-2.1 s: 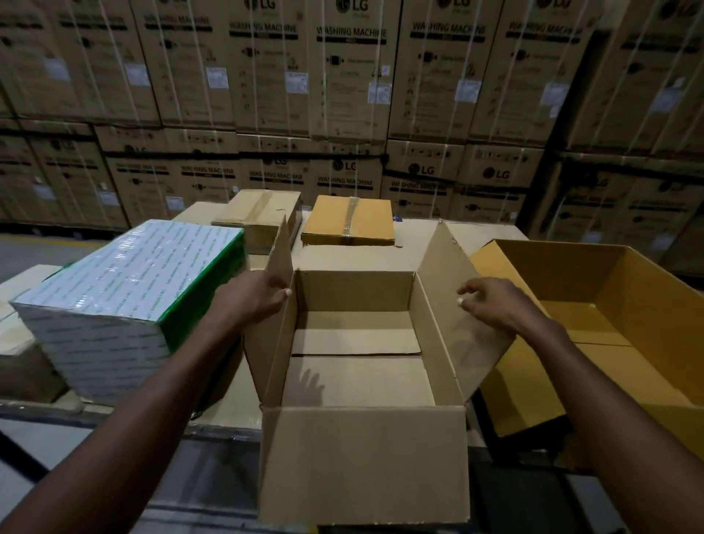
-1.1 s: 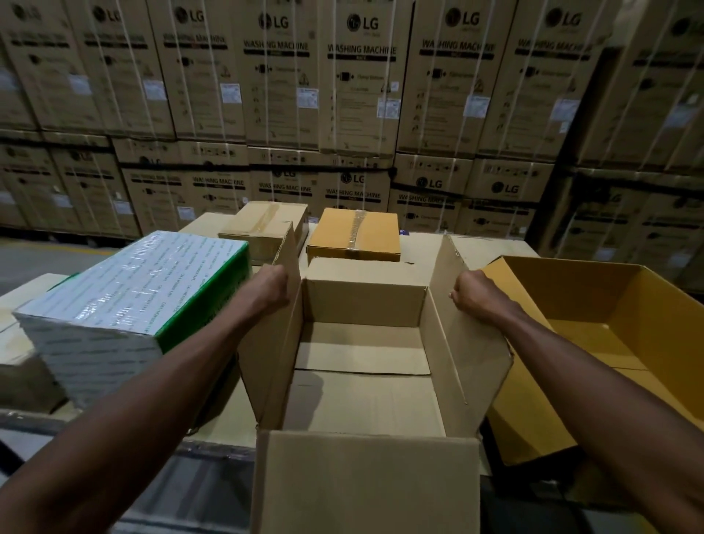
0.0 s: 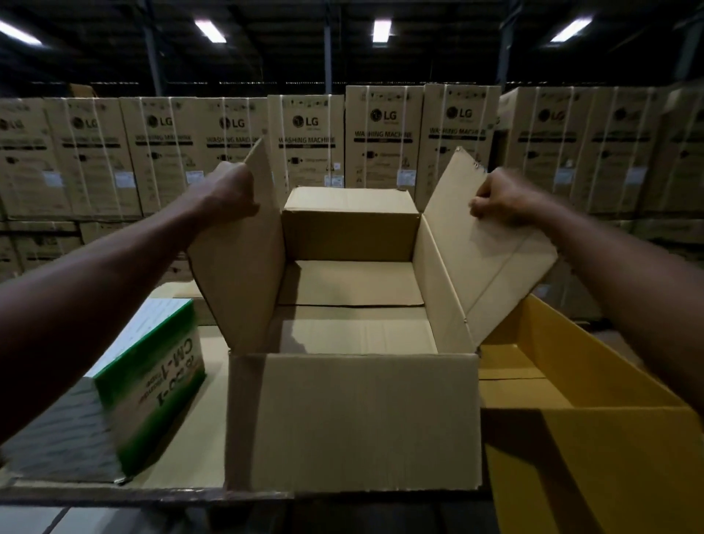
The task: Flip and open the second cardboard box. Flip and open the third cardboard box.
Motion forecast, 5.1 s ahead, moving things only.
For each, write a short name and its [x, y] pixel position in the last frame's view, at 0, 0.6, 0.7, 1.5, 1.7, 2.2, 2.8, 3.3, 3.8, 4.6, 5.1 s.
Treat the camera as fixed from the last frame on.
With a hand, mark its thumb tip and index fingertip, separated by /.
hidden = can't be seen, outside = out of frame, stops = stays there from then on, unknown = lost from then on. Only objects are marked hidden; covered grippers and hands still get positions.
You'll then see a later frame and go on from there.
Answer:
plain brown open cardboard box: [354, 330] [546, 337] [558, 333] [552, 325] [552, 325] [541, 353] [530, 362] [529, 363] [533, 361] [537, 343] [537, 343]
left hand: [255, 200]/[256, 194] [448, 207]/[451, 199] [464, 206]/[471, 198] [483, 219]/[493, 214] [481, 230]/[489, 224] [461, 277]/[467, 272] [445, 310]/[447, 309] [444, 308]/[440, 311] [454, 298]/[449, 298] [483, 319]/[477, 322] [399, 428]/[411, 434]
right hand: [471, 202]/[472, 203] [648, 202]/[649, 205] [659, 205]/[658, 207] [621, 235]/[621, 239] [614, 236]/[616, 241] [590, 274]/[591, 277] [584, 302]/[588, 310] [581, 302]/[587, 310] [586, 293]/[588, 303] [592, 309]/[583, 310] [475, 381]/[464, 380]

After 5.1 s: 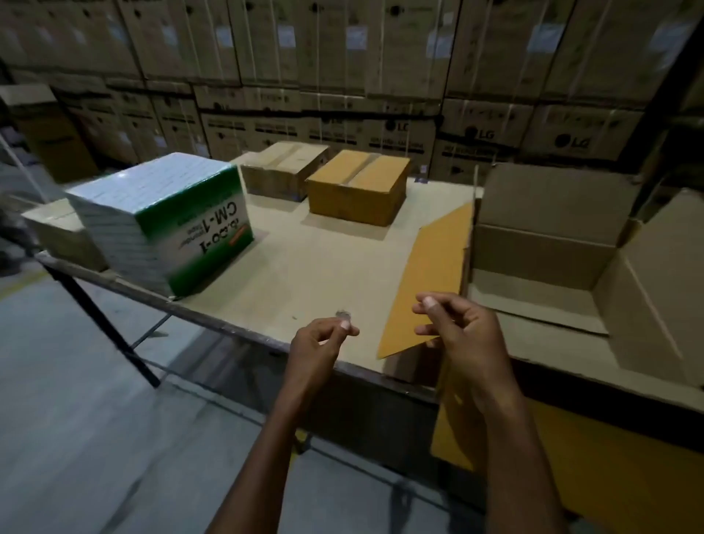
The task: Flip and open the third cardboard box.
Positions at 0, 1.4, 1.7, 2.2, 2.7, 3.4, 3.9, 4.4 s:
small orange taped cardboard box: [359, 186] [359, 186] [359, 186] [359, 184] [352, 201] [329, 248] [328, 265] [328, 233]
left hand: [345, 322]/[356, 331] [307, 222]/[309, 225] [317, 193]/[319, 189] [322, 185]/[309, 174] [308, 207]/[294, 191] [264, 264]/[257, 251] [253, 297]/[257, 283] [251, 229]/[249, 221]
right hand: [432, 300]/[420, 295] [345, 237]/[349, 238] [361, 217]/[367, 219] [370, 198]/[391, 200] [371, 214]/[387, 219] [349, 281]/[370, 278] [341, 315]/[362, 303] [349, 249]/[370, 244]

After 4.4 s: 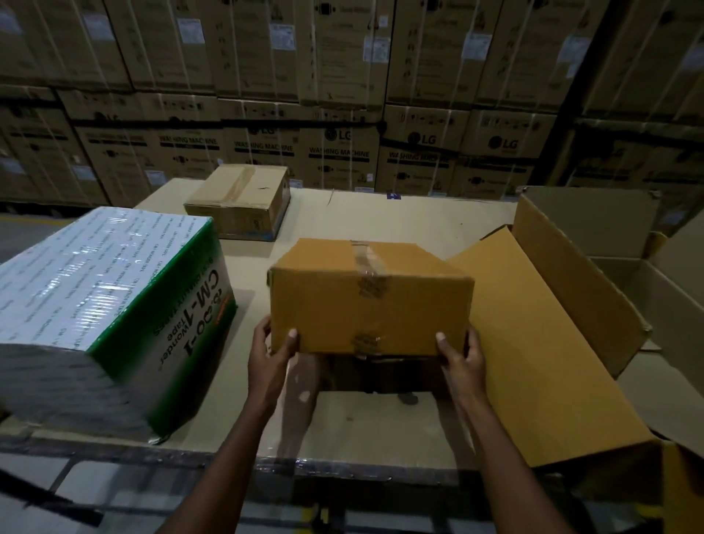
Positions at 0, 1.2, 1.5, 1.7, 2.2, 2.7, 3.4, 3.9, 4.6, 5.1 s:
small orange taped cardboard box: [371, 299] [372, 287] [367, 288] [365, 313] [362, 336] [366, 336] [385, 342] [365, 337] [364, 336] [370, 340]
left hand: [294, 329]/[280, 313] [318, 331]/[285, 308] [310, 306]/[275, 286] [315, 313]/[286, 293] [319, 334]/[306, 307] [365, 347]/[362, 325] [353, 325]/[365, 308] [246, 317]/[251, 295] [327, 338]/[325, 319] [359, 300]/[347, 313]
right hand: [441, 332]/[457, 316] [417, 341]/[454, 320] [425, 316]/[455, 301] [421, 318]/[450, 308] [389, 342]/[409, 316] [371, 344]/[369, 324] [479, 346]/[499, 327] [443, 339]/[448, 327] [409, 325]/[415, 315] [429, 292]/[432, 309]

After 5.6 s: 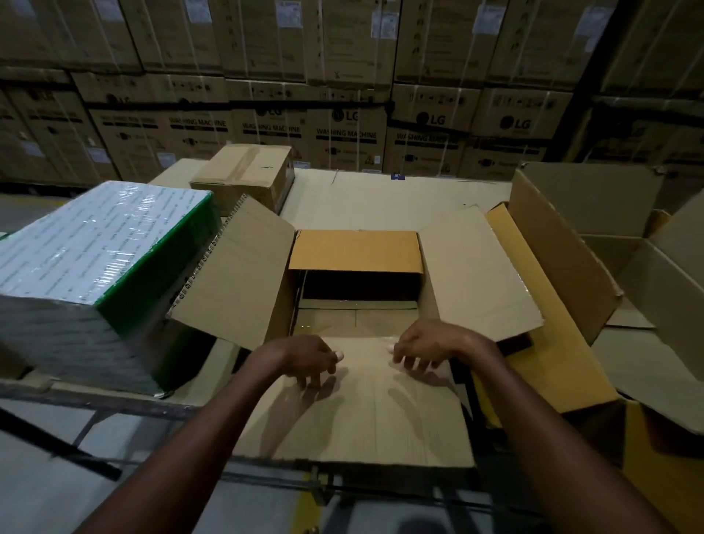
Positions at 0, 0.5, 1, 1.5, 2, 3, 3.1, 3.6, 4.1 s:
small orange taped cardboard box: [357, 317] [359, 325] [357, 306] [355, 297] [354, 281] [359, 307] [359, 310] [355, 317] [345, 313]
left hand: [342, 353]/[333, 375] [335, 370]/[325, 379] [337, 315]/[341, 303] [331, 261]/[326, 231] [330, 245]/[330, 217] [303, 287]/[303, 272] [303, 295]/[301, 280] [259, 294]/[254, 279] [221, 285]/[225, 266]
right hand: [388, 346]/[396, 364] [388, 360]/[397, 374] [373, 310]/[377, 290] [370, 275]/[375, 230] [369, 248]/[372, 216] [442, 279]/[446, 254] [458, 282]/[461, 256] [481, 272]/[477, 247] [436, 268]/[425, 248]

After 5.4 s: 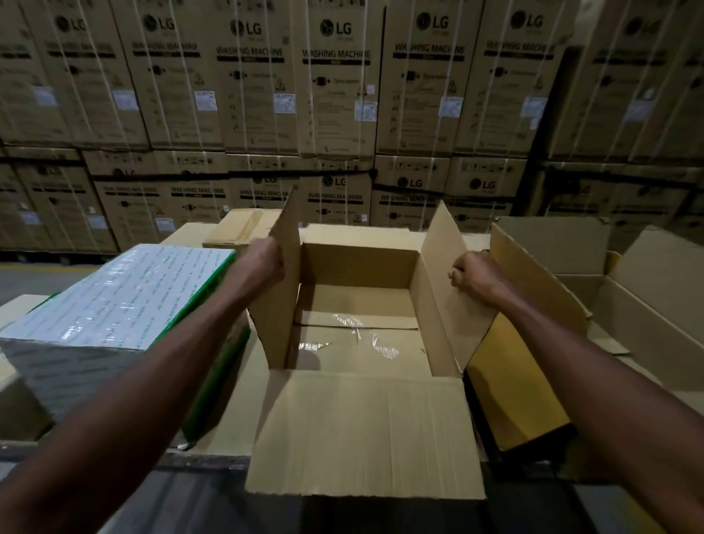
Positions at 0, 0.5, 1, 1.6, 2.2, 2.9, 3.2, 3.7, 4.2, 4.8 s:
small orange taped cardboard box: [361, 336] [394, 264] [614, 196] outside outside [669, 322] [662, 333] [654, 341] [661, 341] [670, 343]
left hand: [280, 266]/[286, 263] [296, 137]/[303, 131] outside outside [654, 174]/[671, 165] [595, 261]/[595, 250] [587, 279]/[594, 273] [577, 293]/[576, 293] [563, 300]/[573, 303] [584, 302]/[582, 301]
right hand: [455, 273]/[455, 286] [535, 171]/[531, 174] outside outside outside outside outside outside outside outside

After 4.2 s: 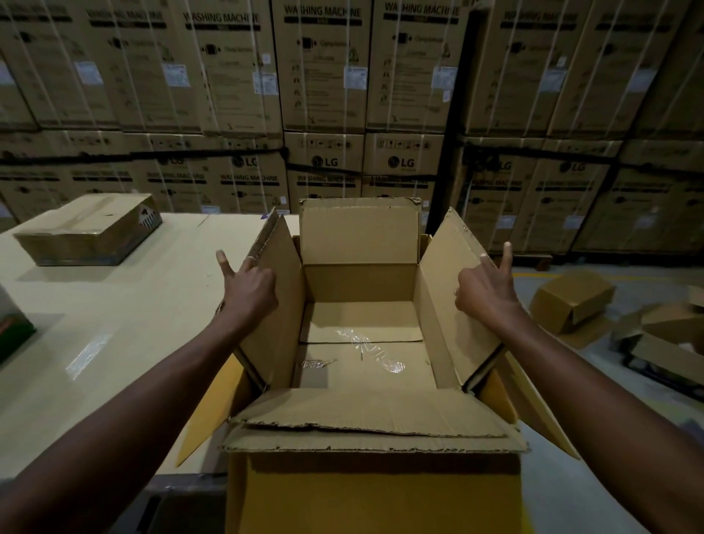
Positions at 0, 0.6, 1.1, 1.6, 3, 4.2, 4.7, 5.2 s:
small orange taped cardboard box: [363, 339] [366, 343] [371, 345] [376, 355] [362, 346] [361, 346] [366, 354] [324, 366]
left hand: [266, 296]/[265, 299] [280, 298]/[280, 297] [303, 288]/[295, 298] [304, 323]/[296, 322] [256, 309]/[257, 302] [274, 305]/[274, 295] [288, 302]/[284, 289] [110, 365]/[122, 360]
right hand: [462, 294]/[467, 294] [440, 295]/[455, 300] [427, 289]/[433, 275] [405, 314]/[416, 310] [471, 310]/[475, 309] [454, 294]/[460, 297] [404, 292]/[402, 286] [196, 341]/[199, 334]

